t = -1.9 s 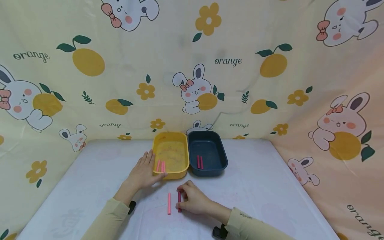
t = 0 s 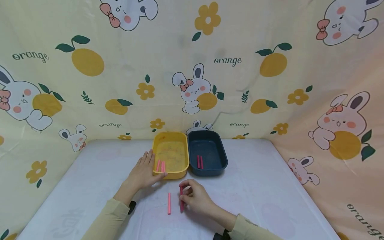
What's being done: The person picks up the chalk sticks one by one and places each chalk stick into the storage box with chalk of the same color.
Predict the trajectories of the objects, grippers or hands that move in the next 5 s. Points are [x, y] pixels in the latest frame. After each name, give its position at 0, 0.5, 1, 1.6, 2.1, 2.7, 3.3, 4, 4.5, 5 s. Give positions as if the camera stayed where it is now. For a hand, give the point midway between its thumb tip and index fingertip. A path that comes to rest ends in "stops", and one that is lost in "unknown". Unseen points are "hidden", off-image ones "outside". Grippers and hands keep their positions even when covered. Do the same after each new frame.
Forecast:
dark red chalk stick: [181, 199] [185, 191] [189, 180] [195, 167] [201, 160] [203, 160] stops
right hand: [183, 191] [188, 183] [193, 171] [199, 159] [205, 152] [205, 153] [206, 155] [207, 157] [207, 155] [205, 151]

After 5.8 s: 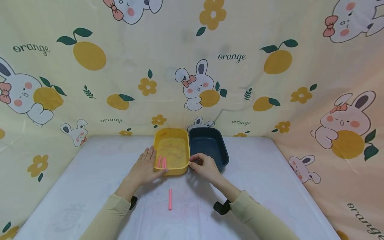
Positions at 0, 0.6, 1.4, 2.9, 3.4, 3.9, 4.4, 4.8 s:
light pink chalk stick: [170, 199] [170, 199] [170, 199] [170, 200] [170, 200] [175, 182] [176, 165] [174, 157]
right hand: [193, 162] [180, 187] [171, 196] [171, 195] [172, 193] [178, 175] [180, 157] [178, 150]

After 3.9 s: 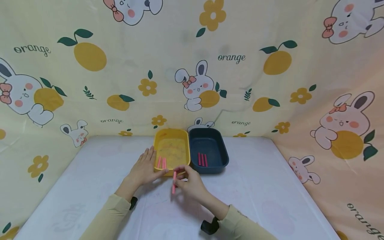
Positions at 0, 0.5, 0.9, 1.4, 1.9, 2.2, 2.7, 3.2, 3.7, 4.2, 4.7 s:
light pink chalk stick: [175, 183] [176, 165] [174, 158] [171, 154] [170, 157] [170, 159] [169, 161] [169, 161] [168, 162] stops
right hand: [178, 176] [180, 158] [178, 150] [176, 146] [173, 149] [172, 151] [172, 155] [172, 156] stops

